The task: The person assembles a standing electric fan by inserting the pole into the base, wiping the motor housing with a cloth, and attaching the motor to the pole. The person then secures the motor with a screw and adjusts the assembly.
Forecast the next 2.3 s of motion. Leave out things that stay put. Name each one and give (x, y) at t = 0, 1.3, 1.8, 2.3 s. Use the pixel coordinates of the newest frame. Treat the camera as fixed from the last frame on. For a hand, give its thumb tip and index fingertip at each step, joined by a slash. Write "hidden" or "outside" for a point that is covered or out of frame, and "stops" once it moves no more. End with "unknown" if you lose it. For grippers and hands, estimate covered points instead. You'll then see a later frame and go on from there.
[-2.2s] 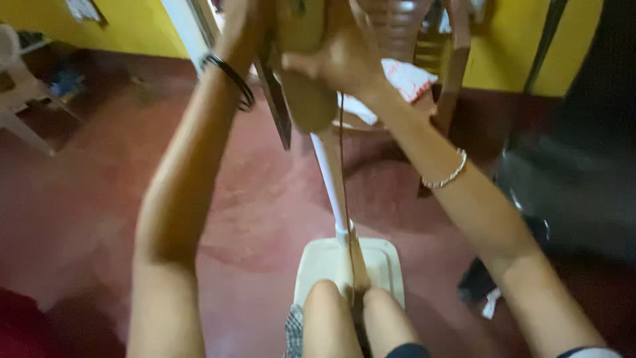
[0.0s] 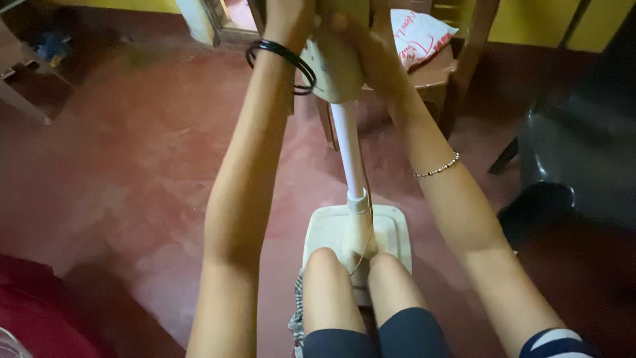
cream fan motor with neck housing: (336, 55) (337, 40) (333, 25) (329, 12)
right hand: (343, 25)/(337, 12) (343, 34)/outside (334, 18)/outside (320, 40)/outside

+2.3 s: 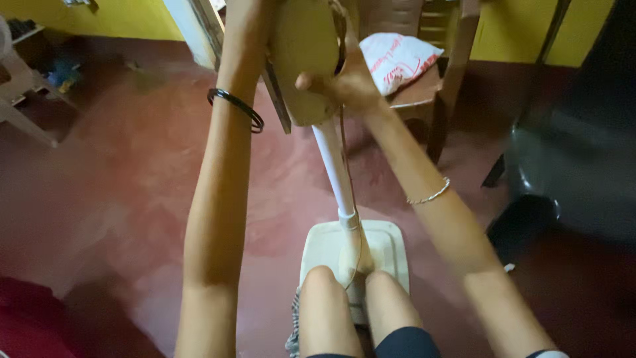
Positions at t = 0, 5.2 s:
right hand: (298, 77)/(315, 13) (301, 283)/(300, 274)

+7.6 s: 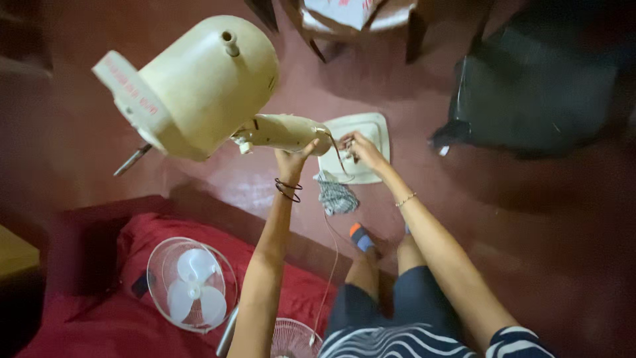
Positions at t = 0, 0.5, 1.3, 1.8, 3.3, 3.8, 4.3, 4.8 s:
cream fan motor with neck housing: (224, 109) (229, 147) (287, 118) (299, 126) (308, 158) (317, 160) (322, 160) (316, 179)
screw with cream plastic knob: (347, 149) (350, 139) (356, 134) (370, 131) (368, 136) (362, 125) (363, 136) (363, 137)
left hand: (316, 145)/(291, 124) (321, 154)/(288, 128) (330, 130)/(295, 113) (319, 127)/(282, 120) (313, 156)/(282, 160) (323, 160)/(292, 166) (340, 157)/(301, 161) (328, 176)/(298, 182)
right hand: (352, 149)/(343, 143) (348, 148)/(348, 134) (356, 144)/(355, 126) (367, 139)/(371, 125) (370, 141)/(365, 131) (366, 134)/(359, 120) (366, 142)/(356, 132) (368, 145)/(357, 134)

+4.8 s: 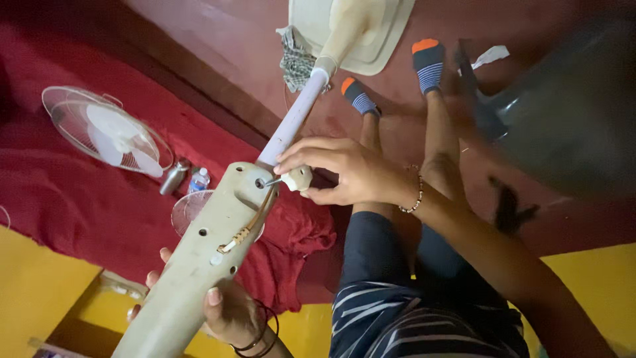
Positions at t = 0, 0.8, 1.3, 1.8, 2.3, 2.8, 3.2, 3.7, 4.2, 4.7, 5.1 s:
cream fan motor with neck housing: (189, 278) (215, 268) (216, 261) (211, 250) (208, 259) (183, 263) (161, 280) (174, 264) (179, 261) (184, 266) (187, 265)
screw with cream plastic knob: (294, 178) (302, 179) (308, 182) (308, 181) (308, 184) (296, 171) (310, 169) (306, 164) (301, 159) (297, 153) (305, 157)
left hand: (211, 293)/(153, 274) (227, 292)/(158, 300) (225, 288)/(161, 281) (228, 288)/(163, 276) (204, 286)/(151, 261) (213, 234)/(156, 244) (243, 247)/(156, 235) (230, 250)/(142, 242) (227, 252)/(143, 252) (232, 254)/(143, 254) (236, 254)/(143, 255)
right hand: (305, 196)/(280, 174) (313, 187)/(288, 167) (323, 186)/(296, 169) (321, 187)/(298, 172) (326, 185)/(300, 169) (324, 179)/(294, 176) (315, 186)/(304, 163) (319, 174)/(295, 164) (310, 172)/(295, 146) (288, 160)/(300, 144) (305, 173)/(297, 139)

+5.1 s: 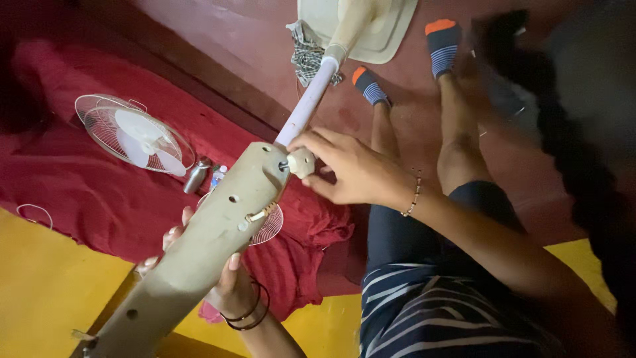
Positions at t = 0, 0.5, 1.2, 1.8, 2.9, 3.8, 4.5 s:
cream fan motor with neck housing: (184, 268) (85, 350) outside (38, 284) (50, 286) (36, 285) (43, 285)
screw with cream plastic knob: (299, 163) (295, 170) (291, 274) (267, 186) (258, 171) (263, 161) (253, 183)
left hand: (232, 258)/(142, 259) (245, 246)/(157, 245) (204, 313)/(122, 300) (216, 295)/(156, 290) (211, 292)/(153, 302) (211, 293)/(141, 304) (208, 292)/(144, 302)
right hand: (298, 180)/(290, 147) (298, 185)/(293, 160) outside (267, 216)/(239, 197) (230, 192)/(254, 169) (241, 173)/(256, 162) (211, 196)/(237, 168)

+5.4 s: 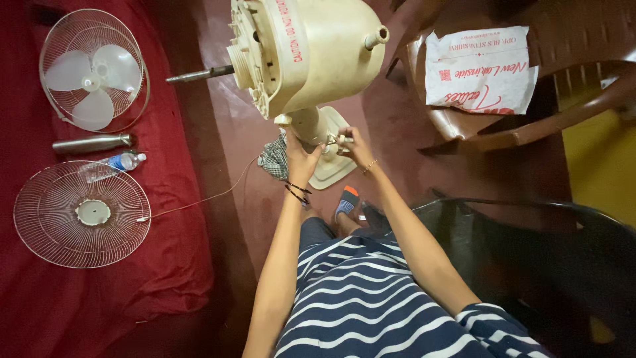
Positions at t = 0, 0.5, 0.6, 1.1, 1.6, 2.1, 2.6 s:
right hand: (337, 137)/(339, 130) (345, 136)/(342, 134) (344, 133)/(342, 141) (344, 132)/(341, 144) (347, 129)/(343, 144) (348, 128)/(345, 140) (346, 129)/(346, 136)

